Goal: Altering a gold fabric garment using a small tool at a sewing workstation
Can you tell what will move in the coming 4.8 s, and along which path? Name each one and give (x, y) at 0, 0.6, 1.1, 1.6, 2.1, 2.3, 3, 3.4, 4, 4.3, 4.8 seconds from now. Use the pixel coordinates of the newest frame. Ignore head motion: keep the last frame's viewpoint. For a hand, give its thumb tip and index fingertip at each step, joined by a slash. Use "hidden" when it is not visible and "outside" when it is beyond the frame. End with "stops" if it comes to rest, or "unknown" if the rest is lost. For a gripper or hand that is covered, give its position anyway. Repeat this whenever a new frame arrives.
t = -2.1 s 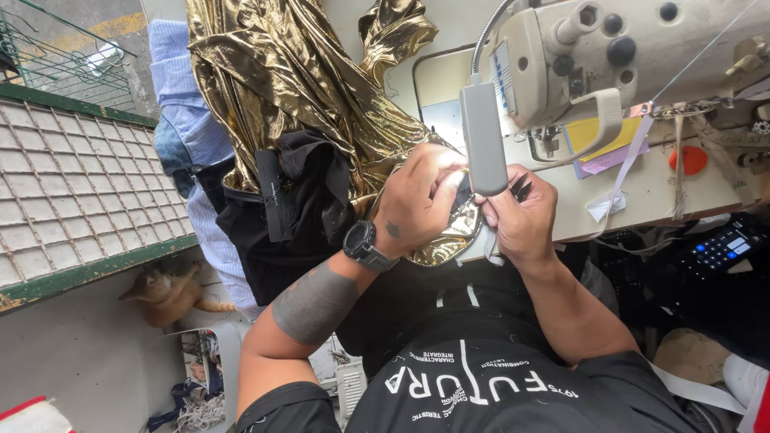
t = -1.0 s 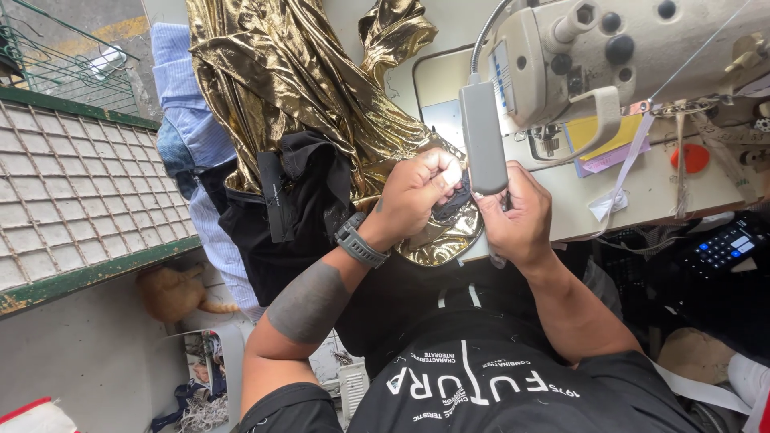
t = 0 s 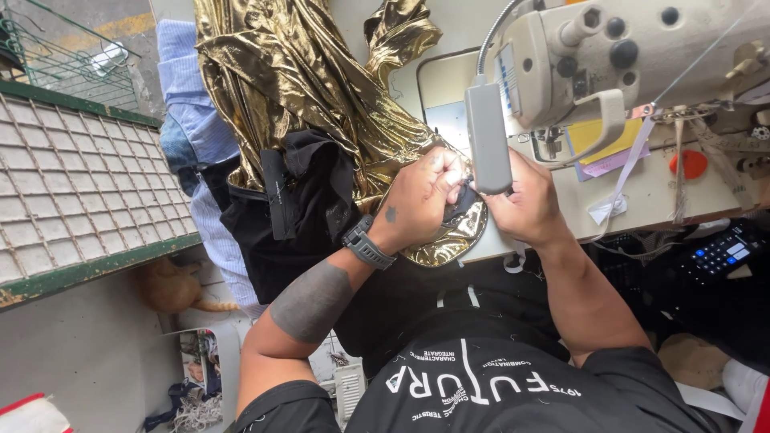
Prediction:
small dark thread snips: hidden hidden (512, 189) (519, 186) (516, 190) (509, 191) (521, 187) (522, 193) (524, 202) (557, 195) (549, 200)
left hand: (455, 166)/(456, 187) (460, 169)/(462, 157) (460, 181)/(462, 177) (444, 169)/(459, 152) (457, 170)/(464, 179) (454, 170)/(460, 183) (414, 148)/(423, 164) (445, 165)/(451, 179) (493, 227)/(484, 195) (361, 226)/(368, 226) (461, 195)/(459, 202)
right hand: (476, 178)/(486, 178) (474, 177)/(491, 178) (489, 172)/(499, 185) (493, 177)/(505, 184) (488, 180)/(501, 184) (477, 183)/(492, 181) (483, 178)/(497, 189) (469, 207)/(487, 196) (484, 193)/(488, 194) (521, 183)/(522, 184) (514, 188)/(520, 187)

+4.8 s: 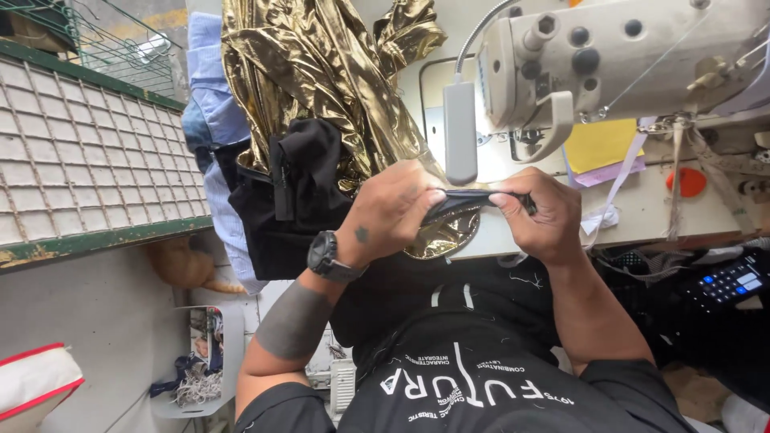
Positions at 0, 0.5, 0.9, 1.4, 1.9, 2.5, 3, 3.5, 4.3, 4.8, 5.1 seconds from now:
small dark thread snips: (528, 203) (511, 200) (524, 204) (519, 197) (509, 200) (511, 194) (512, 192) (511, 191) (505, 194) stops
left hand: (439, 190)/(438, 197) (444, 192)/(441, 182) (472, 201)/(469, 187) (462, 201)/(451, 196) (477, 199)/(469, 186) (451, 185)/(454, 184) (443, 171)/(442, 185) (443, 169)/(448, 164) (444, 192)/(447, 199) (463, 197)/(467, 192) (454, 189)/(451, 192)
right hand: (495, 189)/(502, 189) (478, 194)/(483, 178) (486, 204)/(487, 189) (490, 193)/(491, 198) (488, 191)/(486, 199) (489, 183)/(488, 181) (484, 186)/(483, 190) (483, 185)/(483, 195) (481, 186)/(478, 199) stops

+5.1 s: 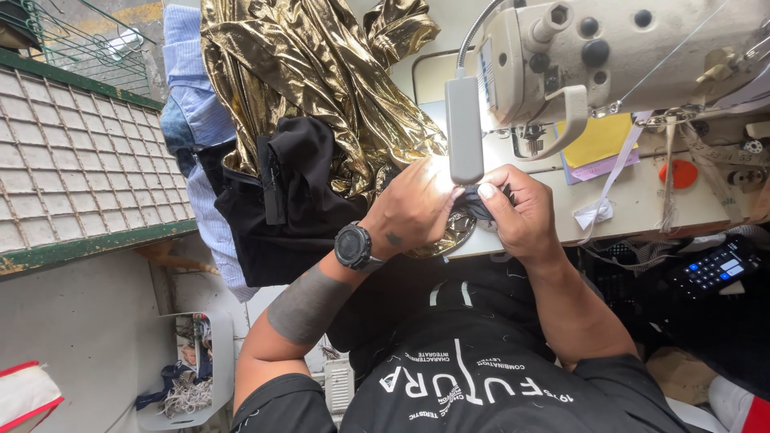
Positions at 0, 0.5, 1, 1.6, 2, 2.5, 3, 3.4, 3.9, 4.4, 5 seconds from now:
small dark thread snips: (508, 194) (504, 196) (528, 205) (528, 194) (524, 215) (512, 210) (524, 190) (506, 200) hidden hidden hidden
left hand: (458, 188)/(455, 190) (462, 194)/(460, 188) (305, 95)/(324, 90) (414, 179)/(410, 180) (471, 205)/(463, 196) (451, 192)/(452, 185) (460, 213)/(451, 209) (446, 191)/(448, 192) (466, 195)/(455, 195) (443, 173)/(446, 182) (432, 176)/(439, 182)
right hand: (486, 182)/(480, 195) (481, 186)/(477, 197) (507, 198)/(507, 210) (511, 184)/(504, 190) (488, 202)/(498, 202) (465, 208)/(474, 185) (503, 171)/(494, 187) (471, 200)/(480, 199) (484, 175)/(488, 211) (490, 179)/(491, 210) (478, 193)/(482, 206)

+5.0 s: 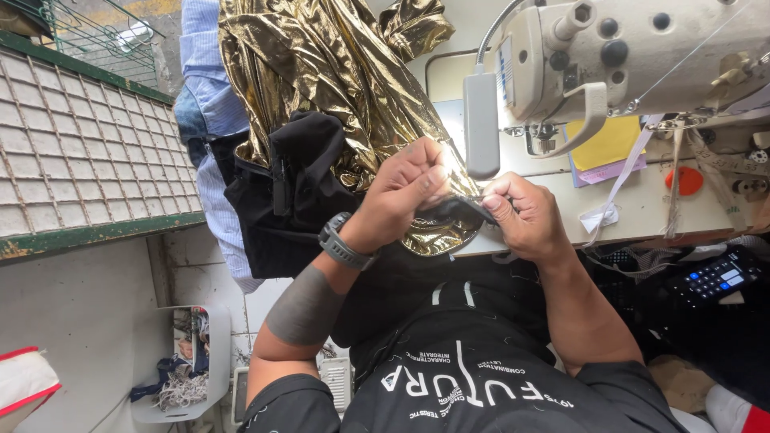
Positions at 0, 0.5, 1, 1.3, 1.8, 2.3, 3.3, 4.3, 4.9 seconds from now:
gold metallic garment: (351, 96) (352, 99) (354, 101) (361, 109) (350, 99) (350, 103) (348, 103) (349, 94) (351, 87)
small dark thread snips: hidden hidden (520, 211) (552, 218) (496, 210) (514, 211) (499, 232) hidden hidden
left hand: (444, 171)/(451, 177) (443, 194)/(426, 211) (393, 182)/(363, 157) (344, 154)/(357, 152) (445, 197)/(435, 185) (446, 222)/(445, 221) (447, 202)/(453, 194) (452, 191)/(446, 176) (465, 182)/(462, 173)
right hand: (487, 192)/(490, 204) (453, 203)/(452, 201) (480, 206)/(482, 203) (517, 218)/(519, 212) (470, 207)/(465, 214) (487, 201)/(483, 192) (473, 218)/(473, 216) (495, 186)/(500, 193) (475, 212)/(483, 207)

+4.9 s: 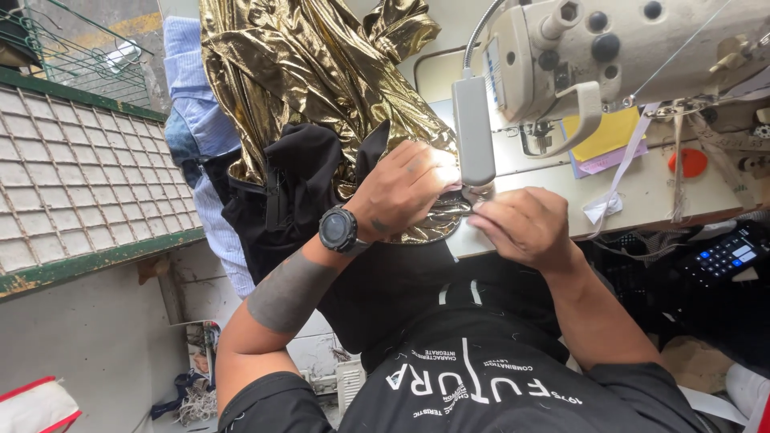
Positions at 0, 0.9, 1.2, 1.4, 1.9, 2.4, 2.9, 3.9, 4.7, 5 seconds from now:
small dark thread snips: hidden (497, 205) (489, 204) (492, 203) (505, 200) (520, 197) (532, 193) (482, 205) stops
left hand: (459, 185)/(455, 176) (464, 199)/(448, 182) (449, 186)/(448, 181) (442, 179)/(441, 189) (438, 173)/(441, 174) (437, 175)/(441, 182) (449, 167)/(448, 168) (451, 169)/(452, 165) (453, 171)/(454, 166) (455, 171)/(459, 172)
right hand: (471, 214)/(479, 208) (479, 191)/(487, 208) (472, 186)/(486, 204) (476, 190)/(487, 206) (477, 180)/(489, 199) (481, 177)/(494, 191) (518, 175)/(510, 165) (470, 184)/(478, 200) (473, 180)/(480, 200) (475, 179)/(483, 208)

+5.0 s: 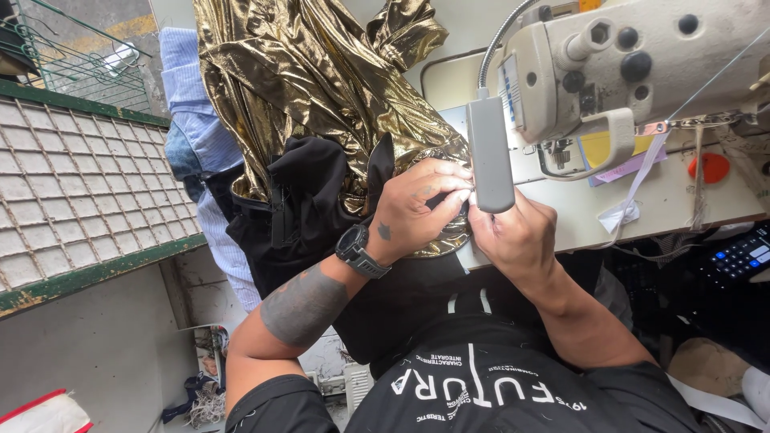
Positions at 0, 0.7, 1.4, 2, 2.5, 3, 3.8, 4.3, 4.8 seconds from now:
gold metallic garment: (332, 113) (332, 113) (332, 114) (331, 114) (332, 114) (331, 112) (323, 92) stops
small dark thread snips: (491, 216) (512, 208) (500, 212) (489, 216) (490, 217) (482, 212) (515, 194) (519, 196) (523, 202)
left hand: (466, 188)/(471, 188) (458, 187)/(458, 191) (454, 187)/(456, 191) (459, 184)/(460, 188) (459, 186)/(462, 189) (459, 190)/(461, 195) (453, 188)/(450, 192) (462, 188)/(455, 198) (458, 194)/(456, 202)
right hand: (487, 193)/(495, 222) (490, 193)/(506, 210) (482, 189)/(498, 208) (475, 204)/(481, 198) (475, 202)/(485, 204) (475, 194)/(489, 219) (484, 180)/(491, 191) (494, 184)/(494, 184) (491, 189)/(494, 187)

